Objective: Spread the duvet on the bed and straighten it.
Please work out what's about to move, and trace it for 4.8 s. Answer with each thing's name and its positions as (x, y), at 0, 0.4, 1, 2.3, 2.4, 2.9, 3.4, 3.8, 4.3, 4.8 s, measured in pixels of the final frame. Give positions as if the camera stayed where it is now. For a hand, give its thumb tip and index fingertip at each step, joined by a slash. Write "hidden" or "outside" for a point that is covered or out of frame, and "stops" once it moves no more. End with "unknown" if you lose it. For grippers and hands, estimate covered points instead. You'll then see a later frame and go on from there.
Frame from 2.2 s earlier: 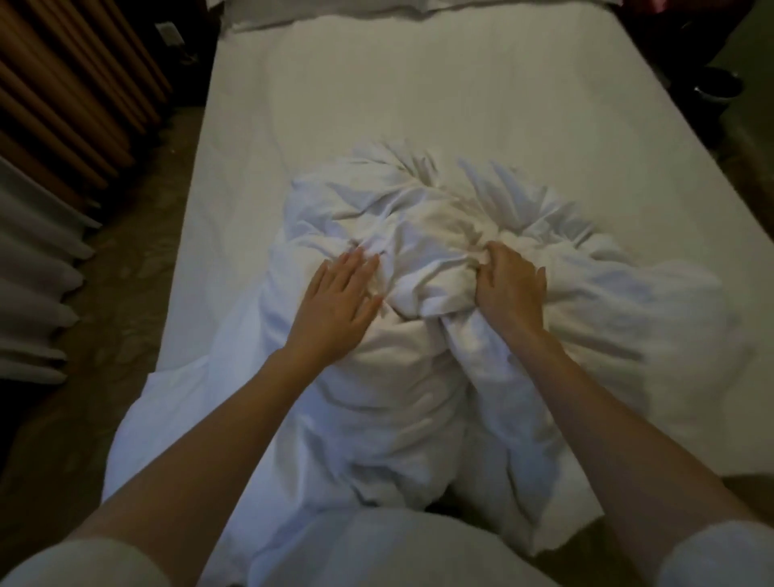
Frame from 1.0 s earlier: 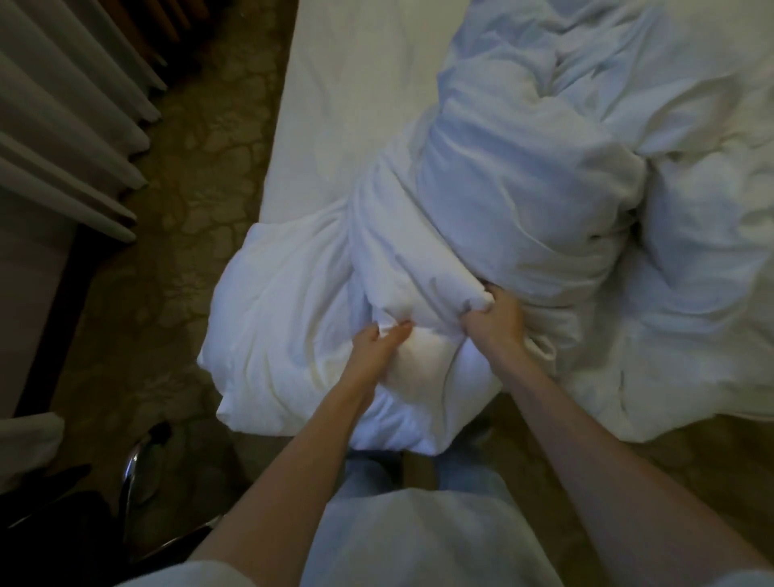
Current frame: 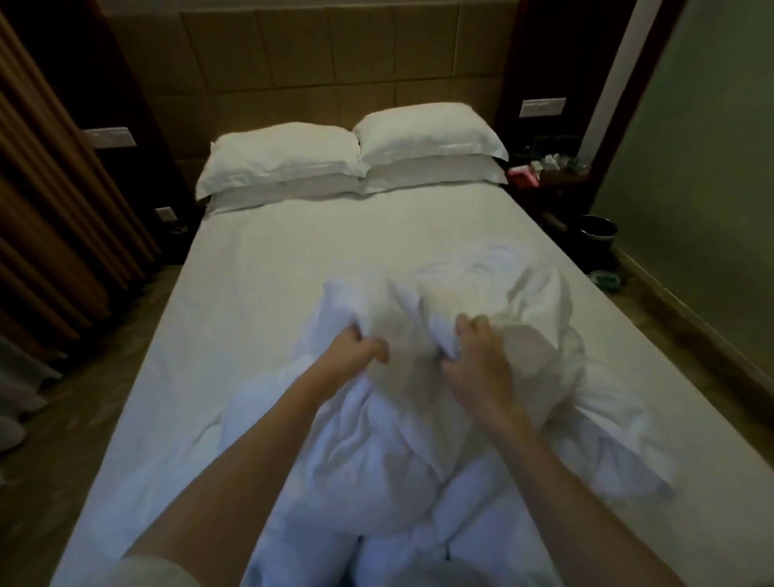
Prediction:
white duvet: (423, 418) (420, 408) (402, 423) (396, 438) (397, 430) (395, 436) (375, 438) (385, 436) (383, 441) (337, 428)
left hand: (391, 359)/(389, 347) (282, 428)/(281, 429) (343, 497)/(330, 489) (270, 512)/(275, 510) (267, 506)/(272, 503) (191, 466)/(211, 461) (48, 492)/(73, 484) (106, 460)/(122, 427) (190, 382)/(209, 382) (125, 333)/(152, 335)
right hand: (445, 359)/(455, 329) (410, 515)/(412, 458) (433, 516)/(442, 510) (376, 492)/(455, 501) (367, 485)/(442, 491) (302, 472)/(348, 466) (102, 537)/(154, 517) (102, 518)/(141, 493) (94, 416)/(140, 399) (60, 359)/(99, 353)

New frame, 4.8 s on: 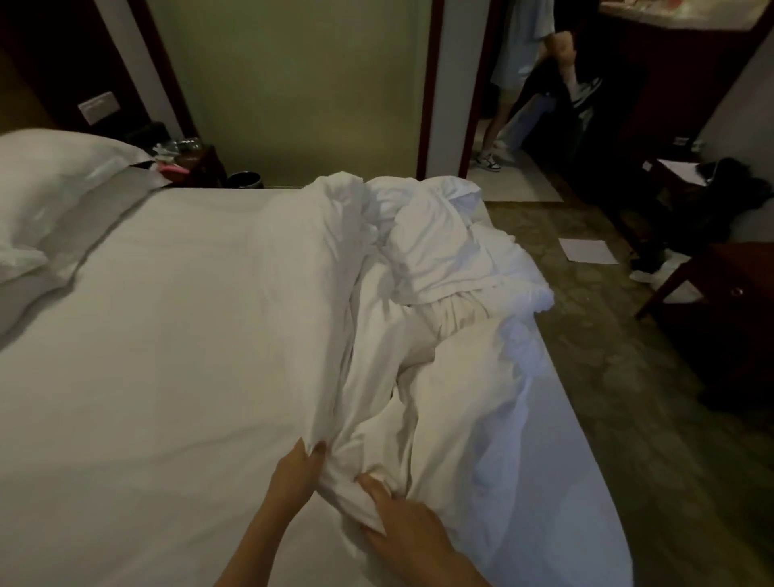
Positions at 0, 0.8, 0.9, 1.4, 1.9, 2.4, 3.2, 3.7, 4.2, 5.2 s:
white duvet: (405, 339) (378, 361) (373, 353) (373, 353) (374, 345) (371, 353) (291, 395) (280, 400) (293, 395) (153, 389)
left hand: (328, 441)/(316, 437) (246, 553)/(241, 549) (240, 510)/(228, 505) (317, 388)/(317, 370) (409, 372)/(409, 330) (381, 377)/(391, 362) outside (79, 465)/(84, 465) (35, 556)/(47, 561) outside
right hand: (354, 518)/(353, 466) outside (359, 520)/(364, 524) (387, 416)/(394, 417) (426, 407)/(446, 415) (448, 401)/(449, 420) (214, 558)/(230, 480) outside/(25, 544) (172, 491)/(174, 444) outside

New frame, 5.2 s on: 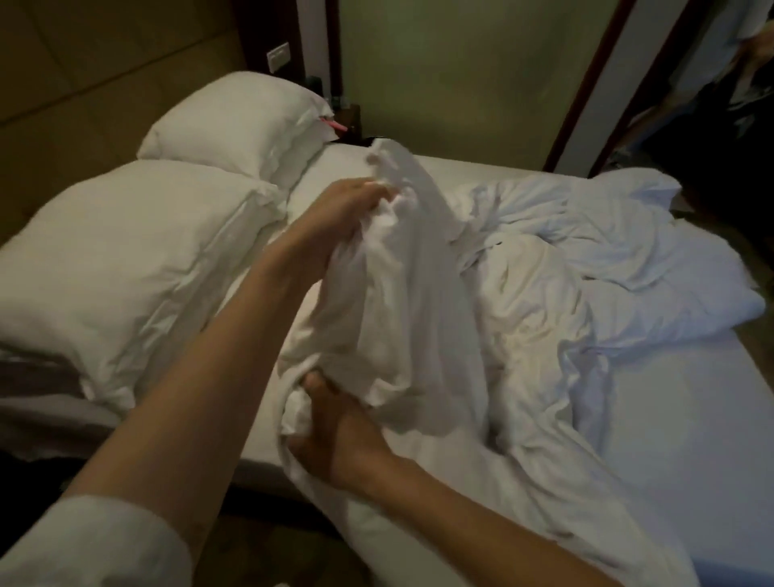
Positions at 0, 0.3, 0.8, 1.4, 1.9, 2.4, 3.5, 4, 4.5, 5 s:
white duvet: (508, 321) (484, 337) (431, 318) (401, 322) (379, 359) (407, 345) (250, 283) (314, 302) (314, 302) (350, 298)
left hand: (389, 199)/(402, 208) (282, 316)/(283, 346) (198, 328)/(197, 317) (167, 264)/(178, 253) (127, 310)/(149, 303) (133, 342)/(163, 327) outside (1, 264)/(15, 243) (221, 356)/(241, 340) (330, 368)/(334, 360)
right hand: (285, 421)/(293, 385) (229, 376)/(261, 328) (262, 344)/(303, 320) (197, 294)/(216, 285) (21, 503)/(59, 503) (178, 286)/(220, 307) outside/(18, 206) (92, 310)/(103, 304) (234, 457)/(224, 459) (342, 496)/(338, 487)

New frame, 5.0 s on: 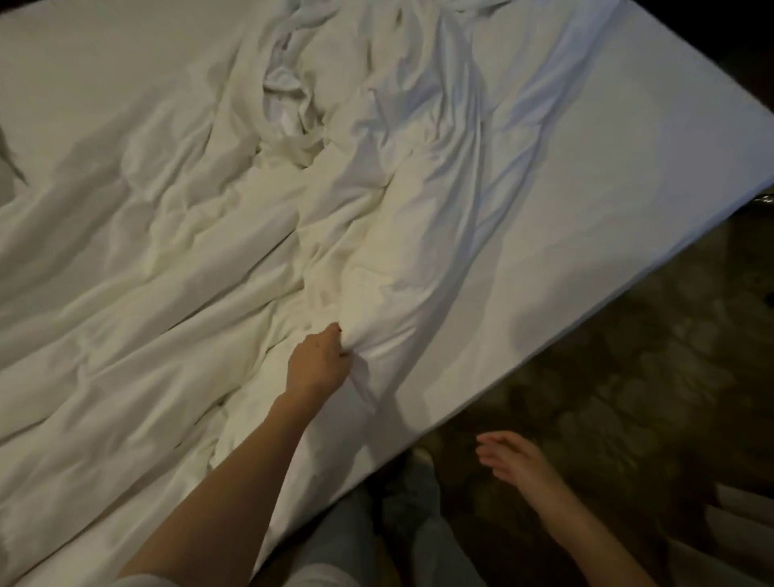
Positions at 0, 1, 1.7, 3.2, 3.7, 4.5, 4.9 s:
white duvet: (266, 242) (321, 202) (400, 203) hidden (535, 133) (733, 81) (697, 87)
left hand: (345, 346)/(335, 331) (364, 395)/(345, 384) (510, 262)/(503, 271) unknown
right hand: (485, 447)/(475, 446) (466, 192)/(475, 194) (679, 422)/(643, 396) unknown

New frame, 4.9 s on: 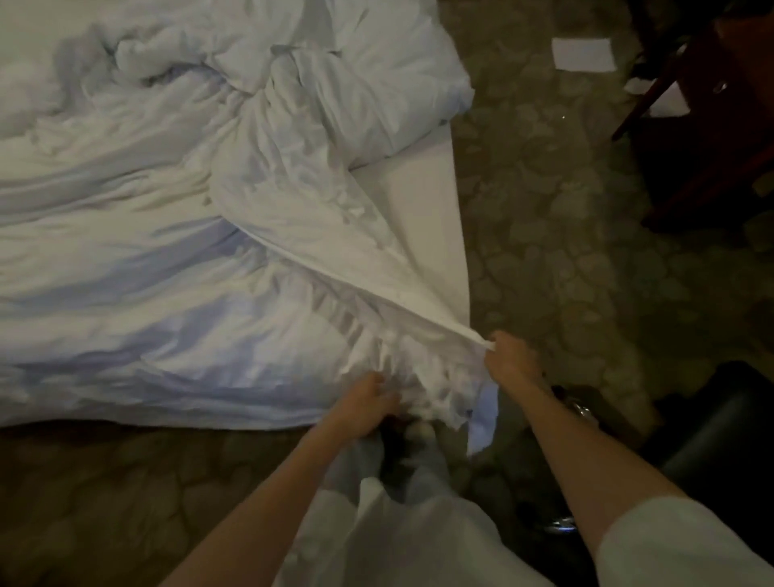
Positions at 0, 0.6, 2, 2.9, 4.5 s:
white duvet: (236, 224) (252, 195) (384, 243) (297, 131) outside
left hand: (404, 396)/(387, 388) (336, 293)/(308, 310) (489, 274)/(482, 280) (314, 167)/(292, 185) (396, 3)/(381, 20)
right hand: (488, 347)/(489, 345) (453, 349)/(455, 356) (543, 290)/(537, 291) (433, 168)/(432, 175) outside

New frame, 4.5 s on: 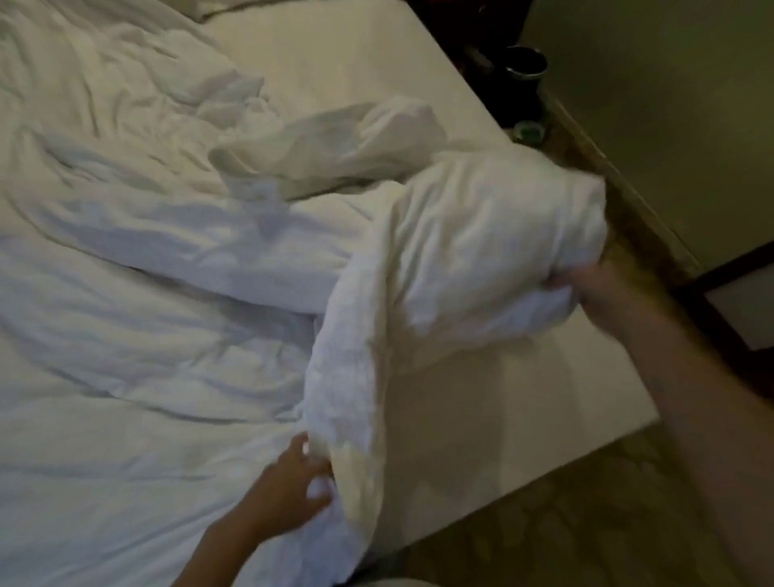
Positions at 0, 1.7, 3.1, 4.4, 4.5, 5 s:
white duvet: (266, 272) (468, 373) (553, 309) (542, 140) (562, 99) (493, 126)
left hand: (338, 474)/(345, 436) (629, 463)/(583, 439) (741, 262)/(734, 277) (564, 182)/(546, 193) (584, 132)/(553, 155) (573, 104)/(552, 115)
right hand: (536, 264)/(542, 239) (728, 524)/(701, 543) (765, 272)/(761, 261) (549, 66)/(541, 82) (556, 17)/(551, 31) (536, 26)/(538, 39)

